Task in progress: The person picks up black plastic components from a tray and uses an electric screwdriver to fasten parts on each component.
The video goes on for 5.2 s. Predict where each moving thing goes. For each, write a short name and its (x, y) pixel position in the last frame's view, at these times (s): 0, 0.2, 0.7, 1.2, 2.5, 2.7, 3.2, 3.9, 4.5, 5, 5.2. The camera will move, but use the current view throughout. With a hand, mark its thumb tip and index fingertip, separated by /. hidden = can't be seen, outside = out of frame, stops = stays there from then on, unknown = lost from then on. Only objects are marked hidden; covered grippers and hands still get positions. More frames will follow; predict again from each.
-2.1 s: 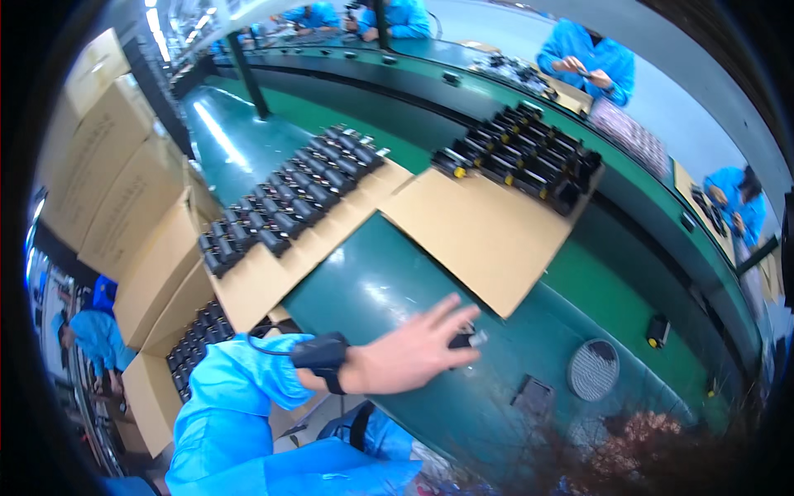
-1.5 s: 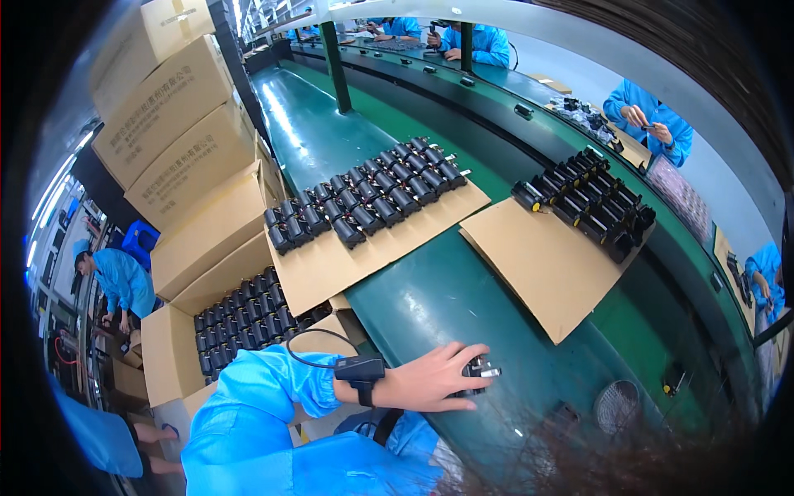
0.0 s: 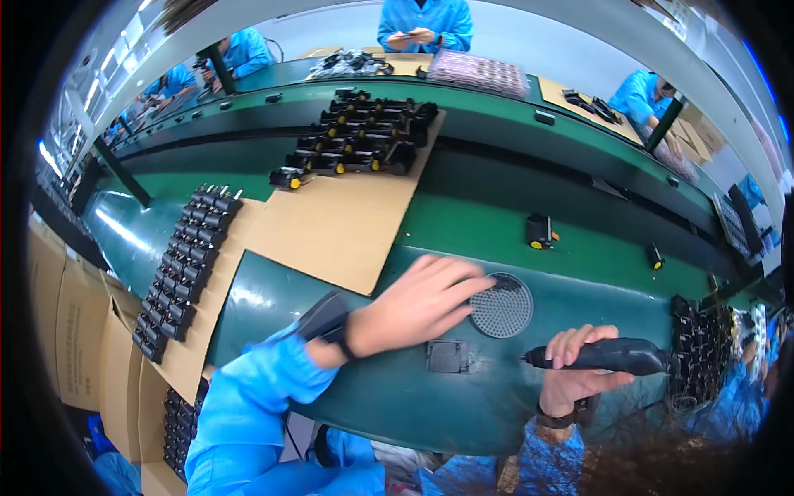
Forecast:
black electric screwdriver: (602, 356) (600, 350) (598, 365) (595, 358) (577, 299) (581, 301) (544, 355) (526, 355) (526, 355) (549, 346) (563, 304)
black plastic component with yellow knob: (538, 231) (539, 234) (475, 272) (449, 352) (440, 348) (439, 348) stops
left hand: (465, 309)/(487, 285) (523, 238)/(552, 230) (463, 303)/(475, 251) (437, 383)/(455, 342) stops
right hand: (637, 381)/(591, 337) (634, 374)/(587, 329) (641, 396)/(594, 345) (640, 390)/(594, 334) (619, 326)/(565, 281) (624, 326)/(573, 280) (602, 396)/(534, 334) (568, 405)/(512, 338) (563, 411)/(501, 343) (606, 396)/(536, 327) (614, 339)/(556, 281)

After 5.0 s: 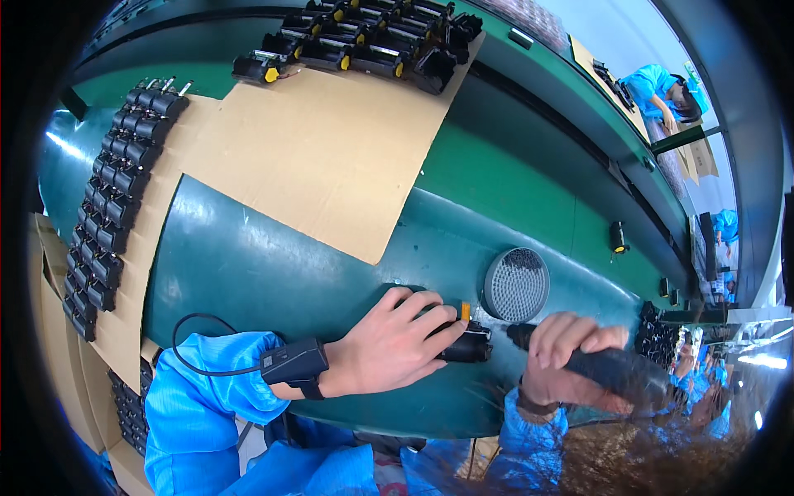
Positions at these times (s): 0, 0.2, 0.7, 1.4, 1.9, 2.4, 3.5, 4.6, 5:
black electric screwdriver: (593, 363) (602, 314) (597, 300) (610, 334) (562, 372) (551, 371) (618, 361) (605, 345) (600, 340)
black plastic component with yellow knob: (460, 342) (459, 342) (457, 342) (461, 342) (456, 343) hidden (408, 345) (103, 331) (101, 325)
right hand: (631, 419)/(589, 345) (639, 363)/(599, 288) (634, 343)/(593, 274) (659, 376)/(623, 310) (603, 428)/(553, 353) (592, 429)/(542, 350) (654, 392)/(628, 344) (639, 356)/(611, 321) (638, 361)/(605, 317)

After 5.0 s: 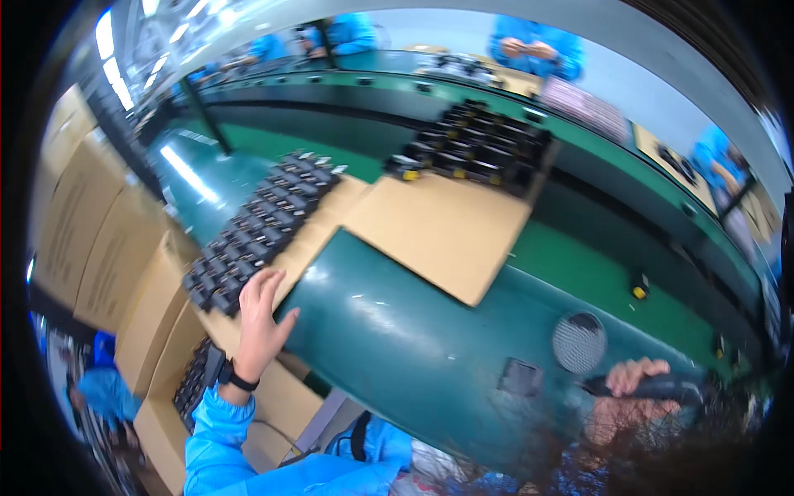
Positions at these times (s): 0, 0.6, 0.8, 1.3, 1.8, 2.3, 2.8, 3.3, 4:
black electric screwdriver: (645, 388) (650, 397) (649, 397) (646, 395) (648, 397) (654, 367) (646, 351) (644, 348) (627, 393)
black plastic component with yellow knob: (640, 286) (640, 286) (635, 285) (628, 281) (536, 378) (531, 376) (530, 376) stops
left hand: (292, 311)/(280, 269) (618, 281)/(642, 270) (609, 274)/(631, 271) (599, 283)/(614, 263) (505, 399)/(531, 366) (499, 400)/(529, 369) stops
right hand: (680, 406)/(650, 367) (673, 425)/(645, 376) (674, 427)/(645, 378) (675, 422)/(646, 375) (681, 427)/(653, 380) (686, 401)/(647, 345) (676, 388)/(642, 331) (674, 376)/(639, 328) (674, 431)/(636, 375)

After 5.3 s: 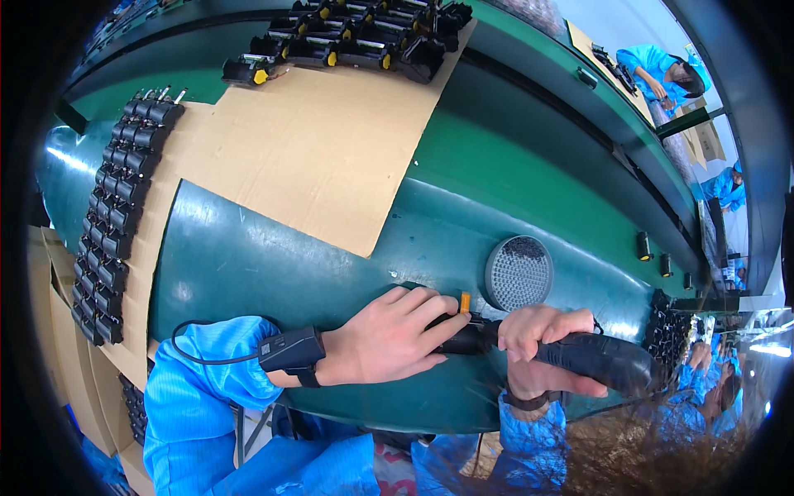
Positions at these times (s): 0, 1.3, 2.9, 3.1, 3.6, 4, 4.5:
black electric screwdriver: (573, 352) (593, 296) (546, 361) (547, 364) (610, 354) (604, 353) hidden
black plastic component with yellow knob: (463, 335) (460, 336) (453, 336) (448, 335) (457, 333) (398, 341) (309, 326)
left hand: (437, 357)/(463, 317) (438, 356)/(460, 316) (441, 357)/(459, 308) (440, 355)/(458, 307) (435, 350)/(455, 303) (377, 369)/(397, 316) (315, 350)/(328, 319)
right hand: (604, 413)/(553, 334) (627, 340)/(578, 269) (579, 427)/(523, 343) (575, 424)/(511, 342) (646, 396)/(619, 337) (631, 389)/(604, 330) (622, 355)/(606, 313)

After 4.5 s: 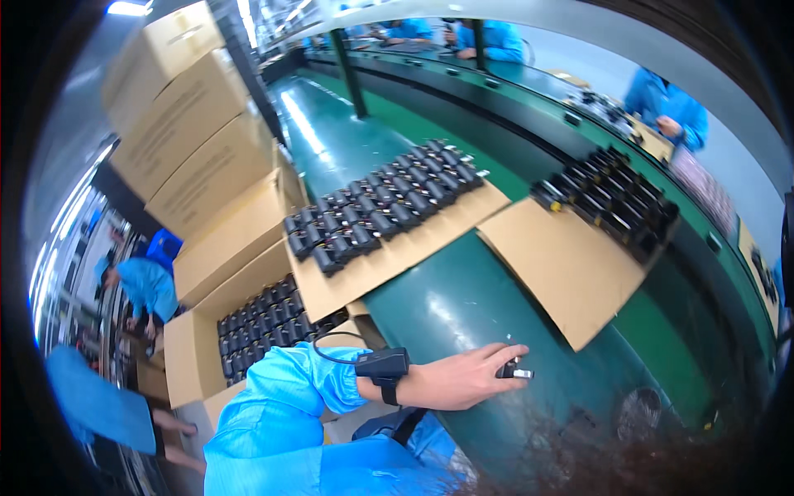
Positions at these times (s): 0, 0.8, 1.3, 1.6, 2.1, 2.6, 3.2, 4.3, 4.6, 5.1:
black electric screwdriver: hidden hidden hidden (671, 475) (667, 463) (665, 476) (665, 474) (692, 432) (690, 422) (690, 423)
black plastic component with yellow knob: (509, 370) (304, 271) (314, 270) stops
black plastic component with yellow knob: (711, 418) (711, 418) (711, 418) (711, 418) (711, 418) (675, 392) (585, 432) (585, 432) (582, 434) hidden
left hand: (489, 390)/(519, 374) (312, 285)/(300, 249) (398, 315)/(399, 296) (579, 398)/(600, 385) (691, 392)/(705, 393) (655, 390)/(666, 382) (550, 441)/(569, 434) (555, 443)/(595, 420) (556, 444)/(593, 424) unknown
right hand: outside/(674, 464) outside/(676, 461) outside/(668, 459) (672, 494)/(672, 450) (669, 477)/(660, 438) (670, 492)/(659, 455) (672, 492)/(662, 454) (703, 465)/(696, 410) (706, 447)/(693, 402) (706, 449)/(693, 404)

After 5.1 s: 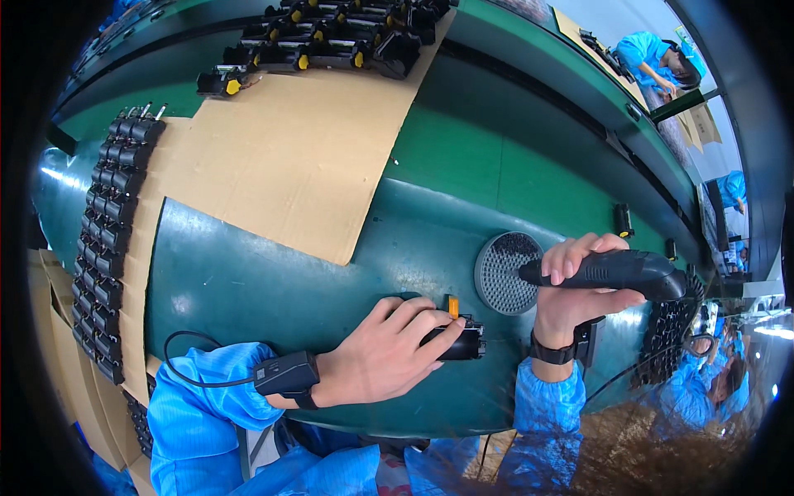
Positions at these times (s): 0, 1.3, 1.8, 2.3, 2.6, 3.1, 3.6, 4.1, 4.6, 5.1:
black electric screwdriver: (605, 272) (575, 359) (569, 358) (611, 327) (604, 281) (603, 277) (602, 349) (560, 364) (550, 365) (567, 353)
right hand: (650, 306)/(595, 241) (623, 411)/(573, 334) (606, 414)/(552, 339) (658, 381)/(617, 299) (656, 315)/(610, 249) (648, 309)/(598, 251) (657, 392)/(609, 326) (608, 420)/(553, 345) (593, 418)/(534, 338) (609, 408)/(552, 333)

